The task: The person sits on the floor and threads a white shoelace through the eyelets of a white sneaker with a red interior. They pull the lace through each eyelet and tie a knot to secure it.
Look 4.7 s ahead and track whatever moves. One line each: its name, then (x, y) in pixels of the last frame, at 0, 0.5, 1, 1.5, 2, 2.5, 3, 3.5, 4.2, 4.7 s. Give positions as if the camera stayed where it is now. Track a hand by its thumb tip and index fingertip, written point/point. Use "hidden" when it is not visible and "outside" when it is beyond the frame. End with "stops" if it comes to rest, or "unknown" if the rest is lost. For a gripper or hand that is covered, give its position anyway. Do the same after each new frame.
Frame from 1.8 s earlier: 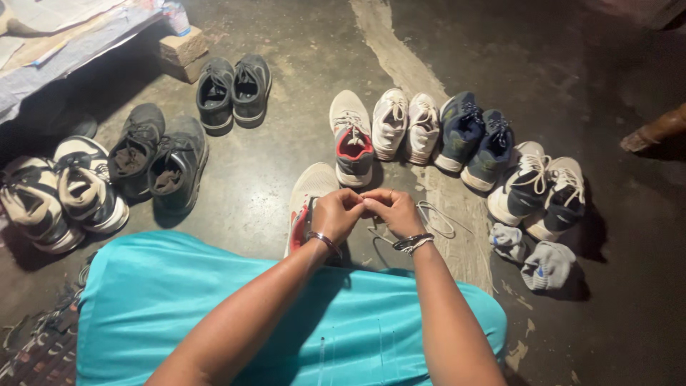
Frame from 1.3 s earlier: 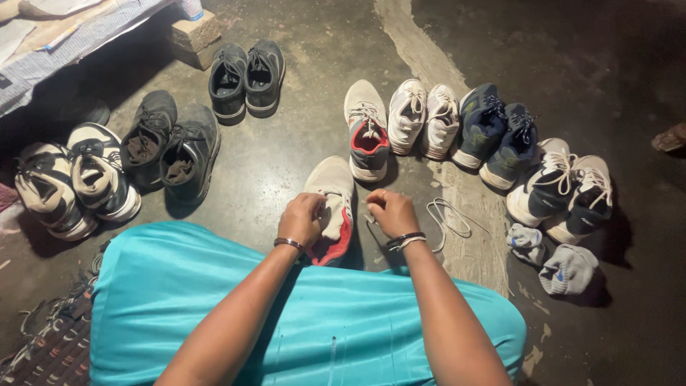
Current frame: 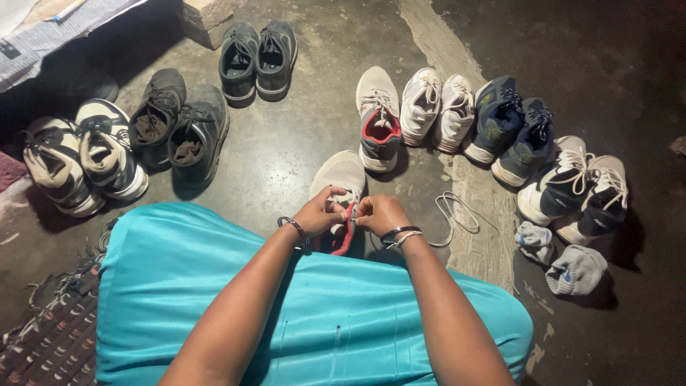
white shoelace: (439, 219) (440, 219) (439, 216) (439, 217) (323, 206) (352, 216) (308, 210) (329, 203) (336, 205) (346, 210)
left hand: (344, 216)/(346, 193) (344, 220)/(346, 196) (344, 218)/(344, 208) (321, 194)/(319, 186) (202, 115)/(193, 116) (339, 223)/(346, 209) (251, 129)/(238, 120) (315, 171)/(313, 168) (291, 173)/(289, 165) (334, 200)/(331, 197)
right hand: (360, 221)/(359, 218) (356, 222)/(358, 213) (357, 217)/(356, 206) (351, 222)/(347, 202) (365, 222)/(367, 201) (363, 224)/(363, 206) (362, 219)/(364, 206) (380, 201)/(380, 202) (459, 162)/(447, 151) (435, 168)/(430, 168)

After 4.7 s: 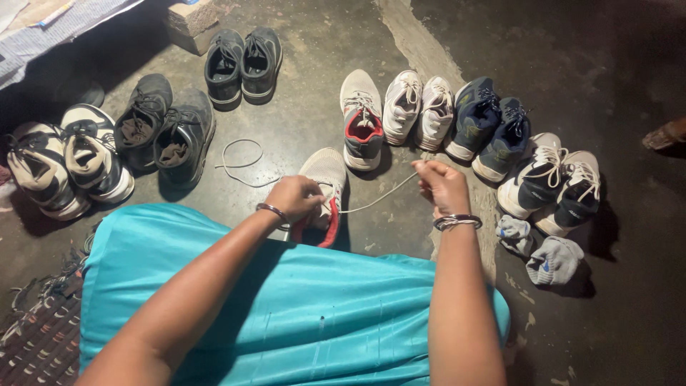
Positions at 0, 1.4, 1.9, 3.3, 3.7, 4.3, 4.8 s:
white shoelace: (334, 209) (332, 206) (327, 200) (354, 201) (351, 199) (370, 197) (363, 199)
left hand: (323, 200)/(319, 197) (288, 149)/(284, 147) (314, 127)/(322, 107) (319, 156)/(335, 145) (374, 217)/(388, 220) (321, 211)/(311, 179) (321, 208)/(305, 171)
right hand: (419, 166)/(415, 166) (455, 161)/(450, 164) (449, 172)/(450, 175) (386, 166)/(370, 169) (409, 162)/(396, 160) (452, 147)/(463, 148) (368, 159)/(371, 154)

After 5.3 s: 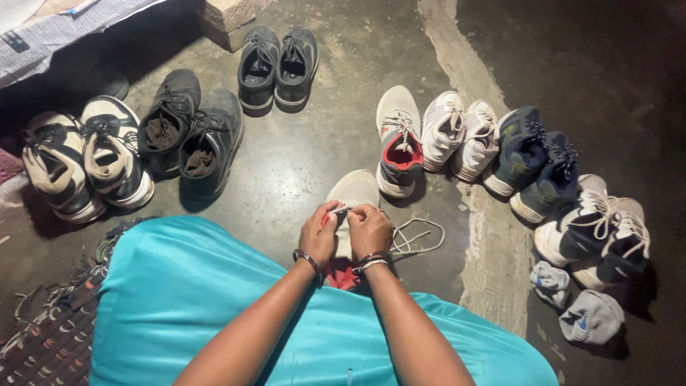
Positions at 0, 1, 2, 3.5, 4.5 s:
white sneaker with red interior: (348, 225) (346, 223) (348, 239) (362, 238) (362, 237)
white shoelace: (405, 236) (406, 232) (373, 223) (377, 220) (430, 197)
left hand: (333, 215)/(335, 202) (339, 216)/(342, 212) (359, 194)/(359, 193) (351, 236)/(348, 225) (345, 229)/(341, 224)
right hand: (351, 214)/(354, 214) (353, 208)/(363, 197) (360, 204)/(356, 199) (376, 218)/(380, 204) (522, 178)/(539, 183)

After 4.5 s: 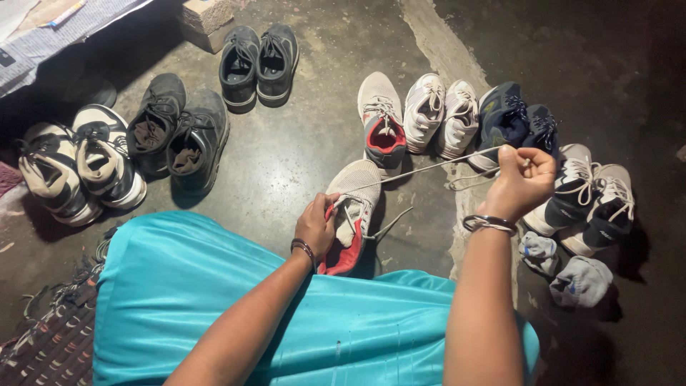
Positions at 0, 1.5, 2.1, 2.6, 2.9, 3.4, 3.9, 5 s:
white shoelace: (413, 173) (383, 202) (378, 200) (349, 201) (345, 203) (347, 201) (323, 194) (326, 177)
left hand: (333, 210)/(329, 206) (359, 211)/(361, 208) (357, 213)/(357, 208) (221, 173)/(215, 173) (207, 155)/(189, 151) (331, 196)/(327, 195) (205, 169)/(203, 172) (242, 98)/(244, 100)
right hand: (500, 147)/(516, 150) (381, 198)/(374, 200) (374, 202)/(372, 192) (415, 175)/(412, 172) (413, 172)/(411, 169) (402, 176)/(401, 172) (405, 177)/(403, 175) (363, 211)/(352, 201)

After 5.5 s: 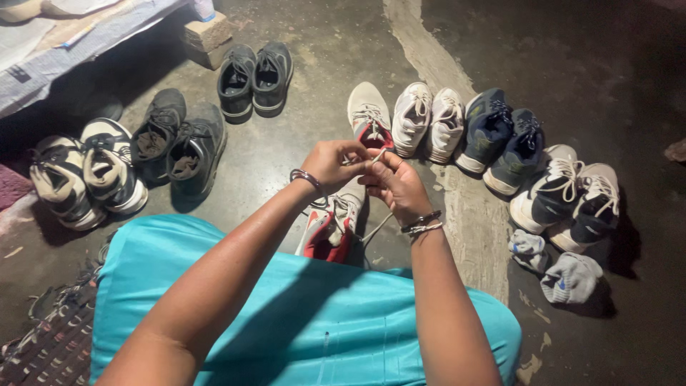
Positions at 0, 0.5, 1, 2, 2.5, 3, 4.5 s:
white shoelace: (359, 188) (370, 187) (356, 203) (363, 205) (385, 191) stops
left hand: (371, 166)/(366, 158) (294, 172)/(292, 169) (345, 182)/(347, 176) (330, 215)/(324, 189) (324, 205)/(328, 196) (326, 210)/(328, 202) (329, 216)/(327, 208)
right hand: (376, 164)/(368, 158) (448, 168)/(445, 170) (366, 178)/(363, 165) (360, 189)/(359, 186) (343, 200)/(345, 197) (337, 202)/(341, 200) (343, 197)/(342, 181)

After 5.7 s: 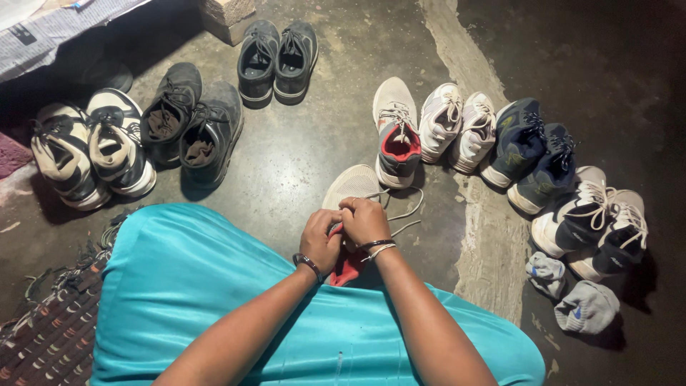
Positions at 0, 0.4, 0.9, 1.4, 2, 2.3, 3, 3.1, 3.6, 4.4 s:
white shoelace: (398, 207) (400, 207) (384, 191) (402, 205) (374, 185) (389, 186) (388, 232) (389, 235) (379, 227) (379, 218)
left hand: (337, 232)/(342, 220) (339, 236)/(344, 226) (334, 226)/(333, 214) (334, 225)/(332, 215) (336, 229)/(337, 213) (334, 223)/(332, 213) (335, 229)/(338, 215) (344, 230)/(346, 218) (365, 241)/(365, 235) (366, 239)/(366, 232)
right hand: (348, 210)/(343, 204) (349, 214)/(346, 209) (456, 148)/(456, 148) (516, 164)/(523, 157) (398, 165)/(399, 166) (451, 157)/(453, 161) (451, 198)/(449, 186) (449, 210)/(446, 197) (384, 235)/(381, 229) (380, 230)/(374, 225)

